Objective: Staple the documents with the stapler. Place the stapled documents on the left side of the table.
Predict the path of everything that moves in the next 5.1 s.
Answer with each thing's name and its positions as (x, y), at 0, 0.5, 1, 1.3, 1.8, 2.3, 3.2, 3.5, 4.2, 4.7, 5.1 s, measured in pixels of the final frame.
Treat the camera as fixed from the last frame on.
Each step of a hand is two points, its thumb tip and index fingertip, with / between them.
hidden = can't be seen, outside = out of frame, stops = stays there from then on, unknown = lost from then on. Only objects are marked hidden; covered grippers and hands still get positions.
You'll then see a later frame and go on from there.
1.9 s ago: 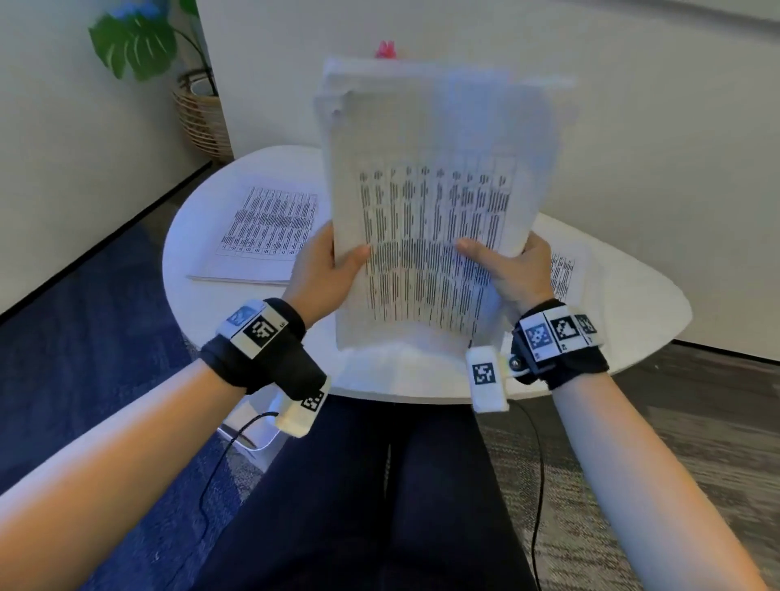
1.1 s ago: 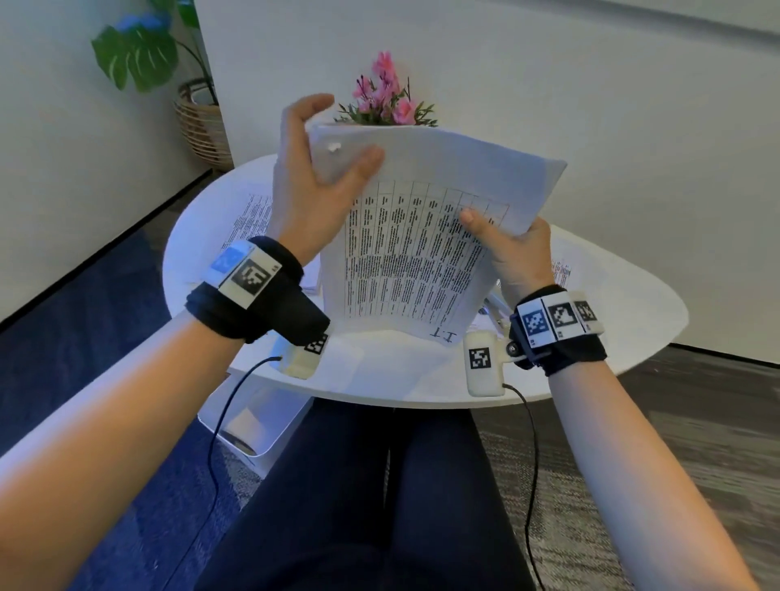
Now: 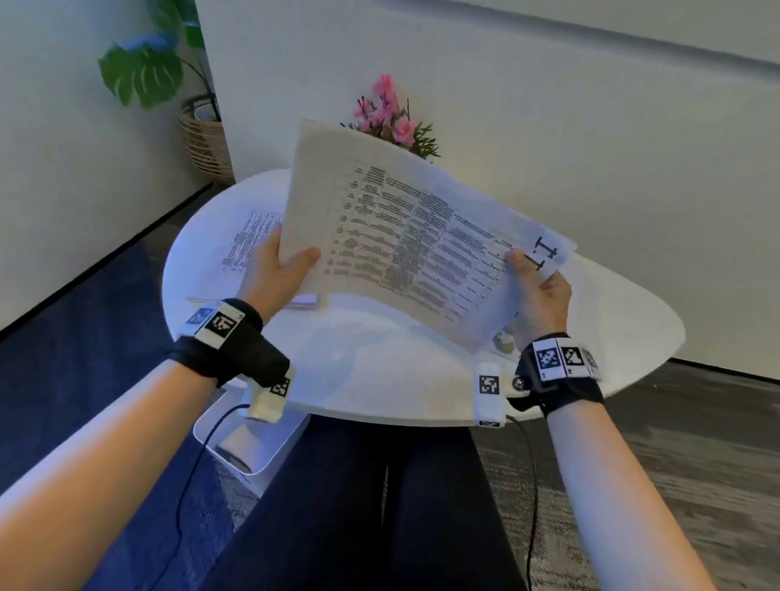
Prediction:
grey stapler: (503, 338) (503, 338) (503, 338) (503, 338) (503, 338) (503, 338) (503, 338) (490, 313) (616, 217) (555, 200) (536, 198)
printed paper stack marked I.T: (414, 238) (402, 291) (392, 294) (407, 256) (417, 260) (389, 269) (385, 292) (380, 316) (418, 341) (429, 347) (419, 367)
left hand: (314, 247)/(307, 227) (318, 284)/(308, 275) (392, 263)/(363, 171) (401, 240)/(378, 231) (377, 235)/(369, 235) (347, 245)/(342, 245) (341, 281)/(334, 278) (349, 294)/(334, 290) (399, 314)/(387, 297) (419, 315)/(407, 298) (419, 327)/(407, 315)
right hand: (507, 257)/(512, 257) (446, 332)/(467, 321) (454, 300)/(464, 306) (490, 262)/(509, 240) (447, 274)/(451, 278) (432, 299)/(442, 297) (446, 297)/(452, 323) (479, 318)/(510, 329) (577, 201)/(590, 204) (531, 178)/(526, 188) (520, 182)/(511, 210)

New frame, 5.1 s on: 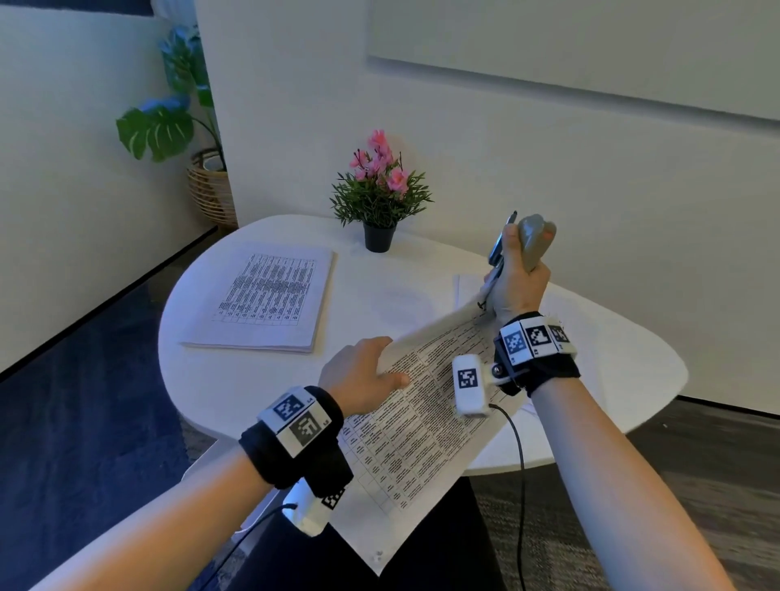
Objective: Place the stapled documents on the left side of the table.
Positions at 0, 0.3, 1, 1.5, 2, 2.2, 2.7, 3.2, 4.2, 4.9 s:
grey stapler: (518, 247) (512, 298) (512, 351) (512, 351) (512, 351) (512, 351) (512, 351) (513, 345) (524, 355) (571, 364)
printed paper stack marked I.T: (412, 414) (400, 391) (353, 291) (303, 265) (262, 288) stops
stack of printed table sheets: (522, 336) (522, 336) (522, 336) (522, 336) (522, 336) (522, 336) (522, 336) (522, 336) (509, 336) (502, 353)
left hand: (412, 372)/(399, 360) (379, 352)/(362, 331) (298, 288)/(302, 282) (206, 375)/(189, 362) (207, 378)/(181, 363) (207, 379)/(181, 364) (208, 377)/(183, 362) (244, 378)/(241, 358) (451, 363)/(425, 340) (452, 380)/(432, 376)
right hand: (505, 230)/(498, 257) (495, 301)/(506, 312) (407, 340)/(415, 347) (359, 314)/(352, 307) (297, 334)/(302, 330) (299, 333)/(305, 324) (323, 325)/(333, 323) (498, 352)/(530, 356) (524, 375)/(536, 371) (564, 373)/(571, 382)

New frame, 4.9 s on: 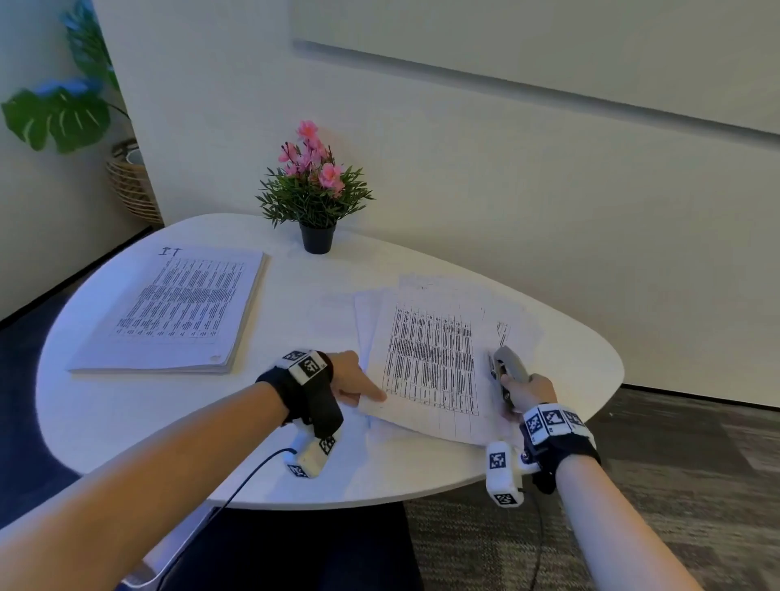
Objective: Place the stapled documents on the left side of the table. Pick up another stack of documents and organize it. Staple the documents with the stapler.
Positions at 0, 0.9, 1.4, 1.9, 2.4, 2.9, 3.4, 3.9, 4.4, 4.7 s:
grey stapler: (508, 370) (437, 388) (387, 400) (365, 385) (355, 372) (347, 360) (337, 369) (322, 361) (313, 357) (300, 344)
stack of printed table sheets: (436, 363) (356, 454) (365, 510) (341, 485) stops
left hand: (385, 394)/(363, 391) (338, 396)/(316, 383) (320, 416)/(307, 379) (347, 434)/(345, 381) (347, 430)/(342, 379) (346, 431)/(343, 380) (334, 432)/(319, 370) (333, 431)/(320, 371) stops
right hand: (503, 379)/(510, 387) (442, 396)/(449, 398) (382, 402)/(399, 393) (370, 380)/(385, 380) (359, 371)/(375, 367) (357, 359)/(371, 358) (356, 373)/(365, 357) (350, 362)/(354, 351) (331, 350)/(341, 361) (319, 343)/(331, 350)

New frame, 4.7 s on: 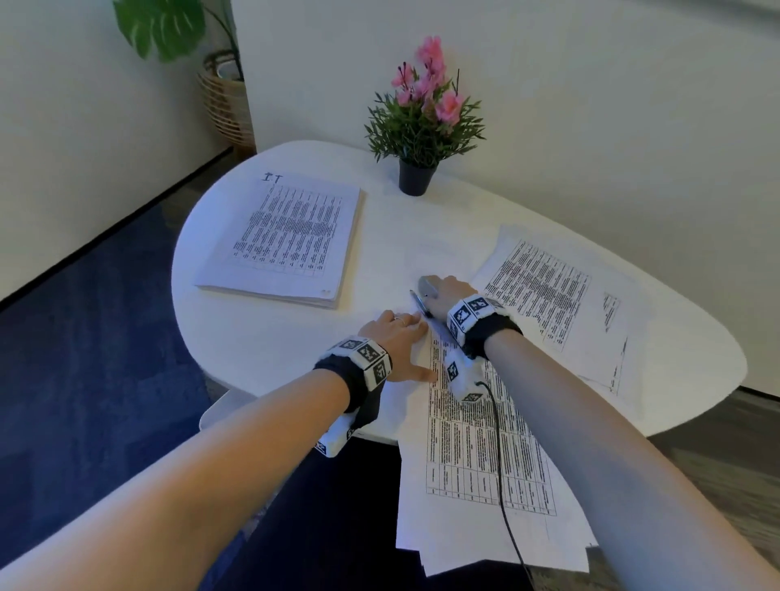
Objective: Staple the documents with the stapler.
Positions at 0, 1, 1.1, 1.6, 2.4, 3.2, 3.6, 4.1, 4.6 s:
grey stapler: (430, 294) (506, 334) (548, 329) (582, 358) stops
stack of printed table sheets: (485, 435) (485, 435) (485, 435) (485, 435) (465, 409) (504, 320) (485, 308) (482, 294) (480, 277)
left hand: (438, 375)/(428, 320) (357, 355)/(354, 354) (317, 357)/(317, 359) (238, 412)/(244, 415) (361, 387)/(337, 355) (411, 186)/(374, 77) (424, 214)/(377, 150) (412, 295)/(394, 263) (391, 327)/(389, 327)
right hand: (426, 293)/(438, 301) (504, 346)/(492, 322) (542, 332)/(539, 330) (535, 400)/(561, 395) (494, 409)/(501, 399) (538, 265)/(552, 249) (501, 291)/(520, 275) (480, 334)/(497, 317) (453, 355)/(479, 368)

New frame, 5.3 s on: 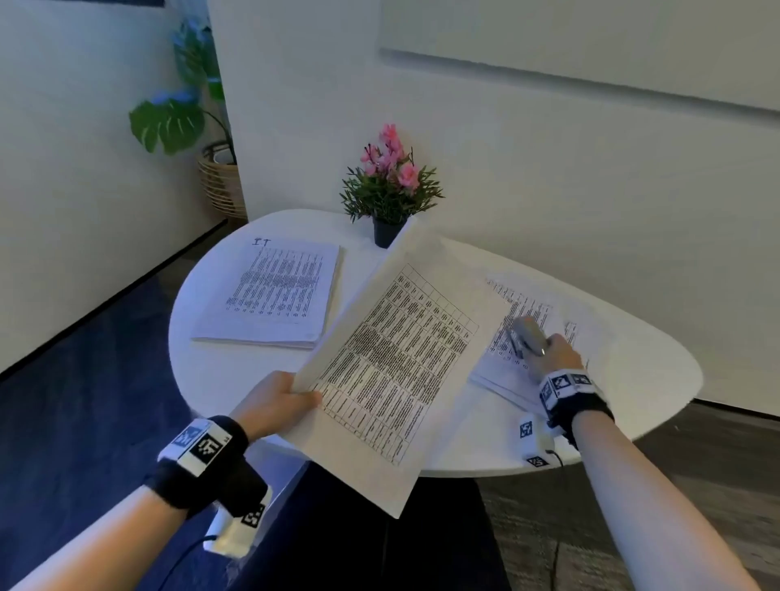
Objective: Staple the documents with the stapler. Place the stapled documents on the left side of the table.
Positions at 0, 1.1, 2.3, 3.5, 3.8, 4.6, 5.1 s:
grey stapler: (526, 338) (587, 235) (521, 349) (513, 355) (513, 355) (513, 355) (525, 351)
stack of printed table sheets: (392, 363) (443, 393) (339, 306) (271, 288) stops
left hand: (316, 396)/(317, 404) (376, 400)/(364, 412) (289, 354)/(286, 355) (209, 385)/(184, 365) (208, 384)/(187, 362) (206, 384)/(192, 367) (319, 370)/(322, 351)
right hand: (526, 350)/(542, 354) (563, 218)/(552, 228) (517, 341)/(531, 362) (297, 328)/(295, 324) (307, 323)/(312, 305) (385, 317)/(397, 313) (530, 368)/(544, 371)

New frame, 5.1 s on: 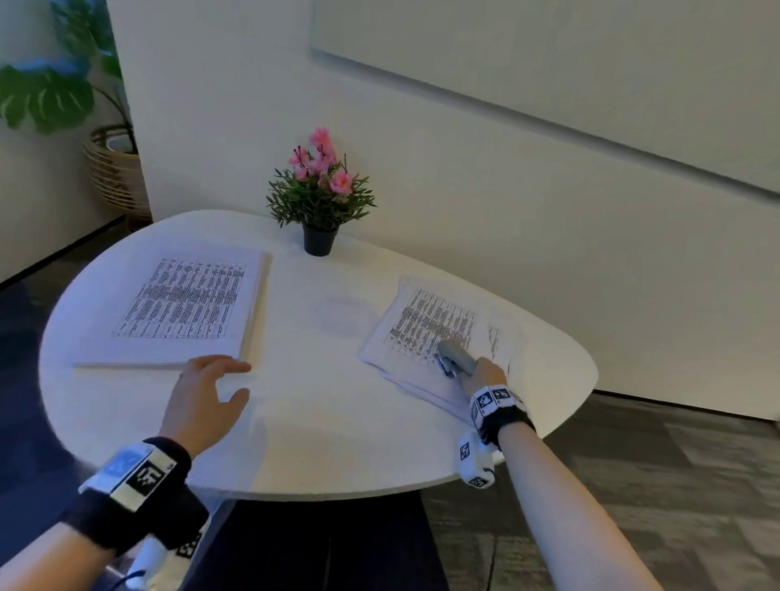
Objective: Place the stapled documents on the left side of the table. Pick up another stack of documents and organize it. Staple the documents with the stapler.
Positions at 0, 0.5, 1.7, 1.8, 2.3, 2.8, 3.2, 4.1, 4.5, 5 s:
grey stapler: (457, 359) (541, 377) (551, 383) (551, 383) (546, 382) (542, 381) (513, 348) (391, 389) (382, 378) (374, 371)
stack of printed table sheets: (429, 329) (429, 329) (403, 311) (383, 332) (355, 368) (359, 391) (391, 440) (374, 490) stops
left hand: (245, 393)/(249, 371) (305, 435)/(305, 404) (327, 335)/(293, 335) (331, 302)/(269, 288) (287, 311)/(284, 306) (286, 336)/(276, 327) (322, 354)/(314, 336) (368, 447)/(359, 380) (368, 447)/(359, 380) (368, 441)/(357, 377)
right hand: (462, 375)/(473, 377) (528, 384)/(544, 380) (475, 363)/(478, 351) (472, 368)/(473, 352) (522, 353)/(524, 350) (547, 371)/(555, 387) (503, 348)/(508, 348) (390, 391)/(401, 377) (384, 386)/(394, 390) (375, 373)/(386, 367)

